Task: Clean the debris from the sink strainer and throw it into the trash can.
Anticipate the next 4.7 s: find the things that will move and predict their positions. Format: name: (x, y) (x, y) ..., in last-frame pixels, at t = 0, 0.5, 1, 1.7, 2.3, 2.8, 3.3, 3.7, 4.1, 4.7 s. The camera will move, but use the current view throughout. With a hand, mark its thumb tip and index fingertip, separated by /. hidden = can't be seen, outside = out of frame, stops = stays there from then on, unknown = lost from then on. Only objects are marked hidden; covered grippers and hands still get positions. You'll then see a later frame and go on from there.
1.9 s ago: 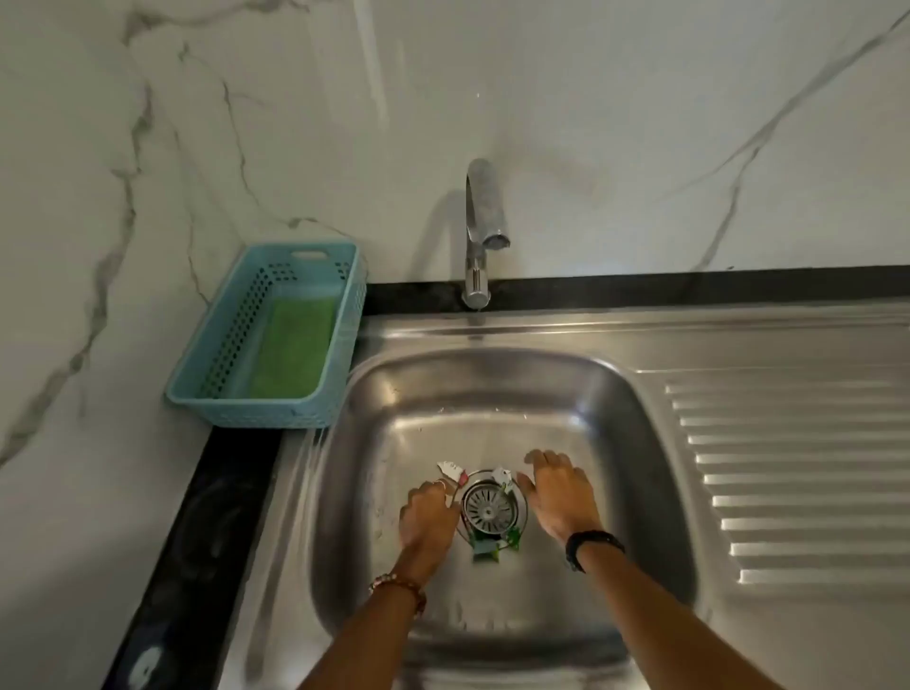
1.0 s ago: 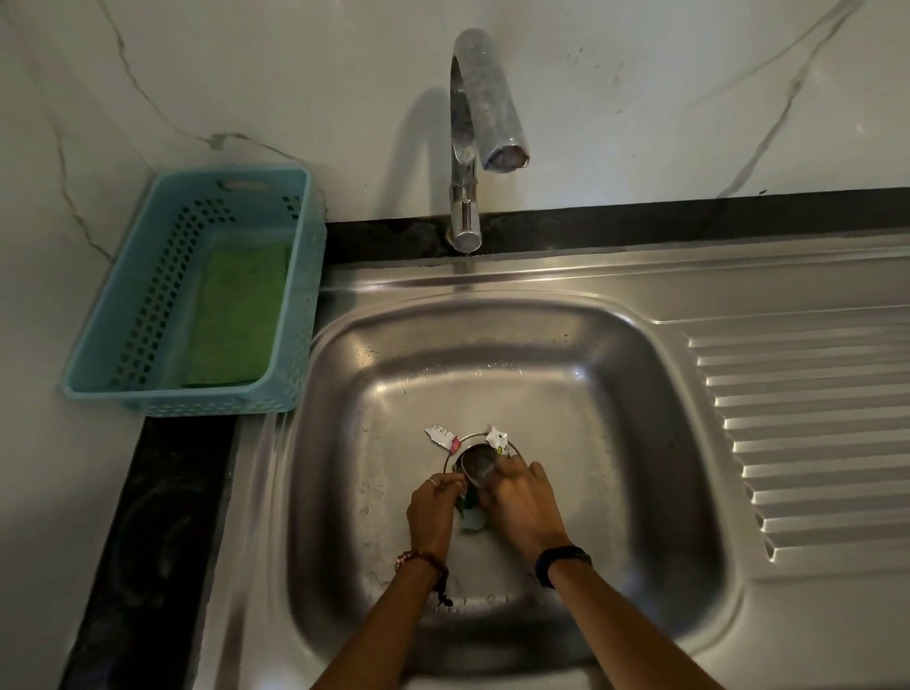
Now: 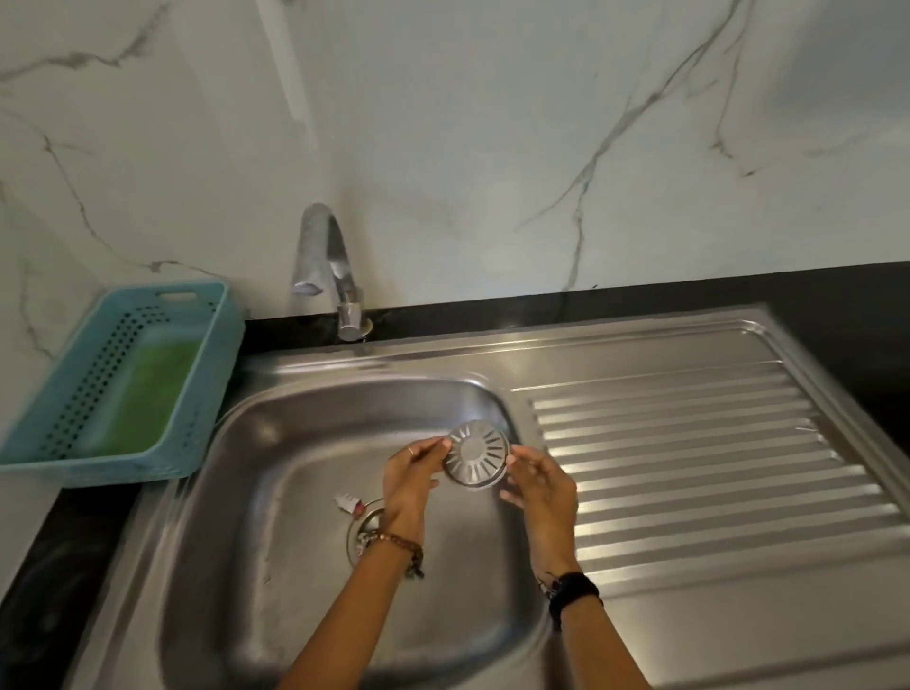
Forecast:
round metal sink strainer: (476, 454) (561, 401) (575, 399) stops
pale blue-green printed wrapper: (373, 575) (373, 575) (373, 575) (378, 576) (369, 580) (314, 601) outside outside outside outside
green wrapper piece: (404, 566) (404, 566) (404, 566) (408, 564) (400, 588) (367, 556) outside outside outside hidden
left hand: (448, 444)/(446, 439) (540, 397)/(531, 393) (541, 402)/(533, 395) (372, 554)/(355, 563) (354, 580)/(358, 578) (306, 627)/(298, 625) outside outside outside outside
right hand: (509, 461)/(508, 453) (589, 402)/(590, 387) (598, 392)/(604, 382) (418, 536)/(420, 548) (401, 567)/(408, 579) (357, 583)/(358, 576) outside outside outside outside

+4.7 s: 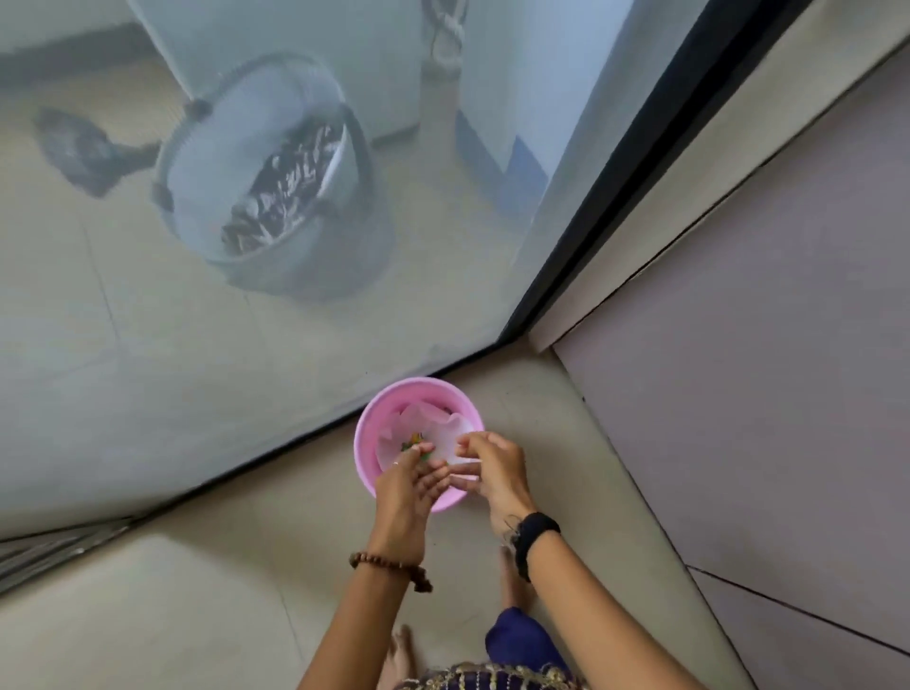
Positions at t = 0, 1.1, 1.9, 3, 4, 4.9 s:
white and red wrapper scrap: outside outside outside outside (453, 481) hidden
white and yellow-green wrapper scrap: hidden hidden outside outside (491, 451) hidden

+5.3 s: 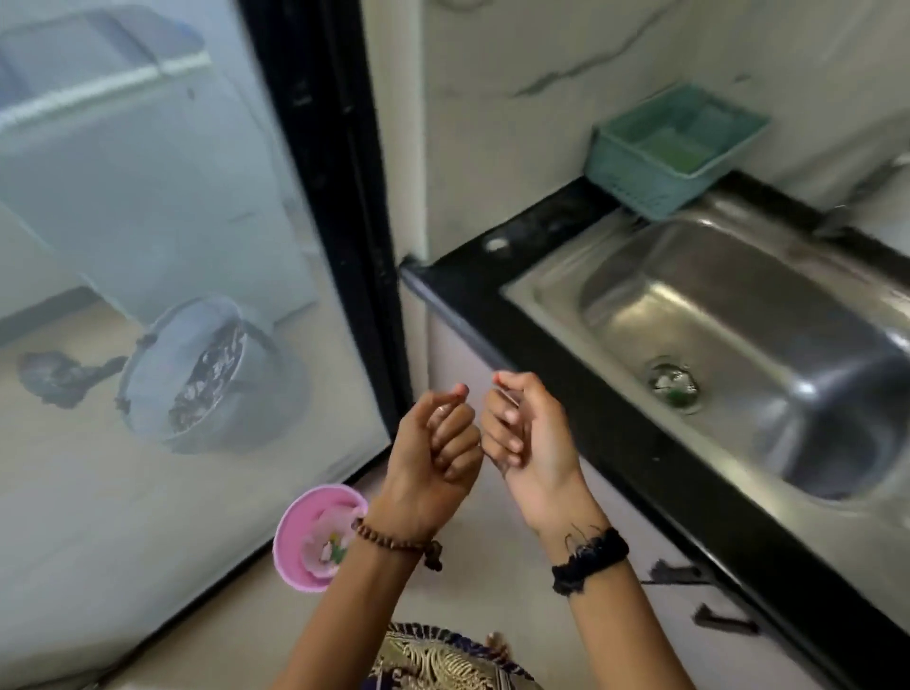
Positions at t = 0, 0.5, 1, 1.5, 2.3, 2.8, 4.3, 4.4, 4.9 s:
small silvery white wrapper scrap: (673, 380) (673, 380) (674, 375) (671, 390) (713, 292) (440, 392) hidden hidden hidden
green wrapper strip: (677, 394) (677, 394) (673, 396) (697, 398) (740, 316) (471, 382) hidden hidden hidden
left hand: (460, 401)/(447, 420) (700, 333)/(706, 347) (672, 362)/(671, 367) (665, 370)/(661, 373) (702, 295)/(709, 298) (435, 404)/(439, 414) (375, 275)/(349, 297) (453, 234)/(427, 256) (711, 314)/(716, 325)
right hand: (496, 376)/(512, 405) (789, 340)/(784, 337) (696, 377)/(692, 396) (708, 391)/(700, 392) (755, 319)/(755, 311) (480, 381)/(489, 377) (406, 290)/(401, 301) (488, 255)/(479, 262) (776, 327)/(768, 327)

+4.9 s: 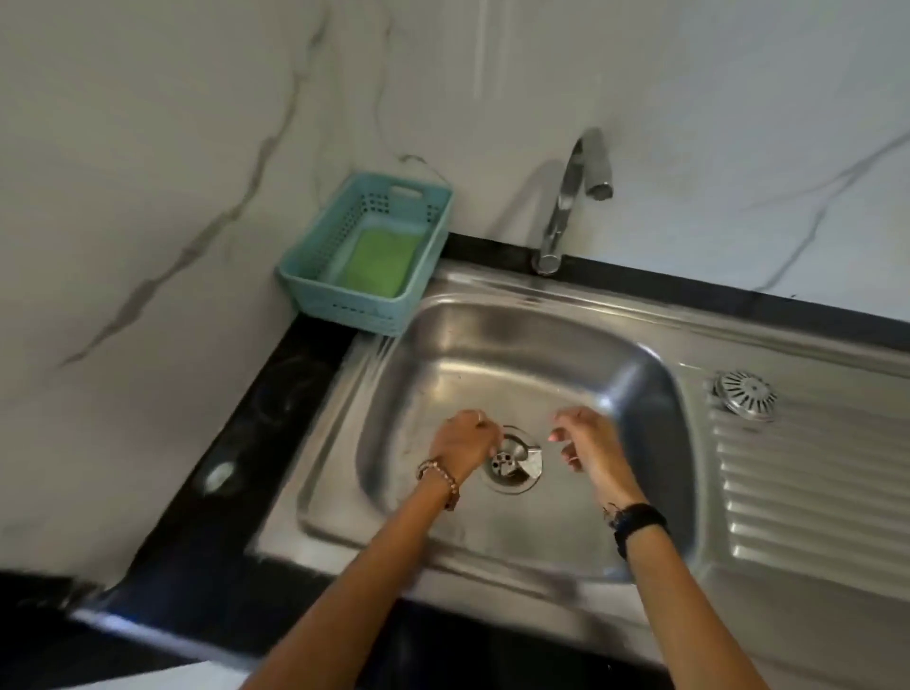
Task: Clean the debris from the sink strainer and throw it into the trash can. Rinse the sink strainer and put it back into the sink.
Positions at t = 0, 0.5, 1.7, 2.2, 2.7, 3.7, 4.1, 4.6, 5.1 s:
round metal sink strainer: (745, 394) (745, 394) (745, 394) (745, 394) (745, 394) (745, 394) (740, 393) (710, 387) (543, 340)
silver foil scrap: (530, 462) (535, 452) outside outside hidden hidden hidden hidden hidden
small orange and silver scrap: hidden (516, 462) outside outside hidden hidden hidden hidden hidden
left hand: (496, 430)/(505, 444) (512, 463)/(507, 459) outside outside outside (708, 465)/(725, 510) (733, 402)/(749, 405) (719, 392)/(719, 380) (534, 327)/(533, 319)
right hand: (554, 419)/(547, 422) (536, 440)/(543, 437) outside outside outside (777, 443)/(761, 445) (784, 391)/(780, 388) (724, 387)/(740, 373) (558, 242)/(559, 237)

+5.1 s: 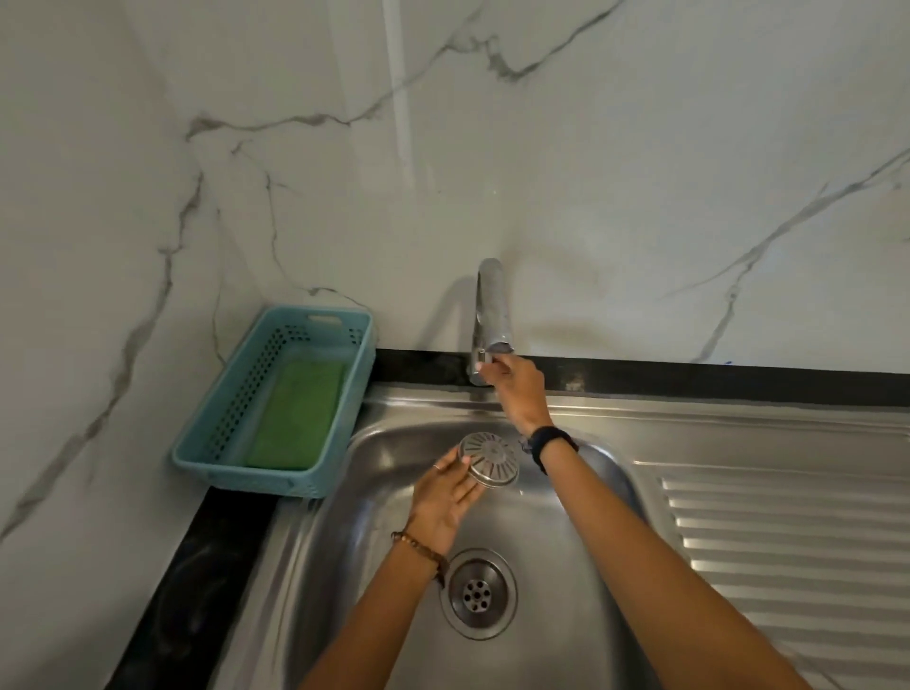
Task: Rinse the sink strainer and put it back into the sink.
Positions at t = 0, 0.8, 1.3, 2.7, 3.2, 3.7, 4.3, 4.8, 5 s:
round metal sink strainer: (489, 458) (472, 460) (461, 461) (474, 467) (476, 478) (475, 493) (475, 502) (484, 574) (478, 589)
left hand: (472, 460)/(472, 446) (459, 475)/(470, 467) (445, 473)/(446, 460) (466, 479)/(467, 458) (462, 492)/(463, 478) (457, 469)/(461, 473) (457, 502)/(455, 492) (453, 599)/(454, 541) (446, 638)/(450, 568)
right hand: (481, 366)/(483, 356) (460, 485)/(460, 443) (482, 468)/(478, 457) (495, 475)/(488, 459) (502, 473)/(491, 460) (481, 334)/(476, 336) (478, 494)/(482, 481) (503, 557)/(510, 555) (509, 585)/(507, 582)

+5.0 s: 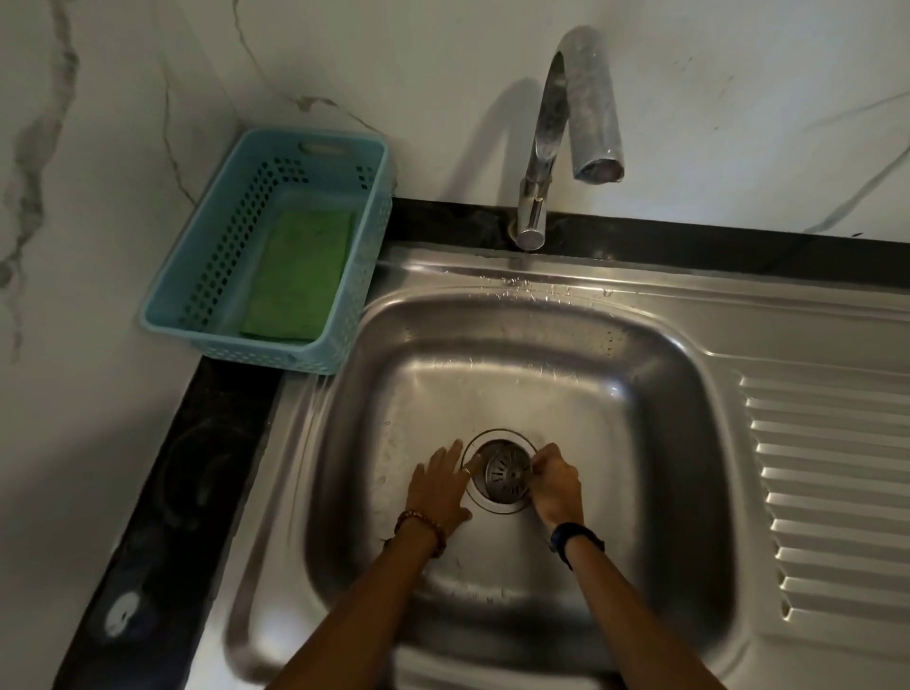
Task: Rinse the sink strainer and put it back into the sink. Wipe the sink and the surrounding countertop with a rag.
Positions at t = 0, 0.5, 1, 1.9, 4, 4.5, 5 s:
green cleaning rag: (299, 273) (299, 273) (299, 273) (286, 256) hidden (491, 371) (410, 287)
left hand: (468, 511)/(474, 448) (467, 511)/(486, 461) (489, 490)/(487, 462) (247, 289)/(255, 281) (441, 356)/(411, 374) (305, 335)/(304, 320) (295, 312)/(295, 305)
right hand: (537, 469)/(535, 466) (508, 483)/(512, 466) (503, 473)/(509, 460) (290, 264)/(307, 237) unknown

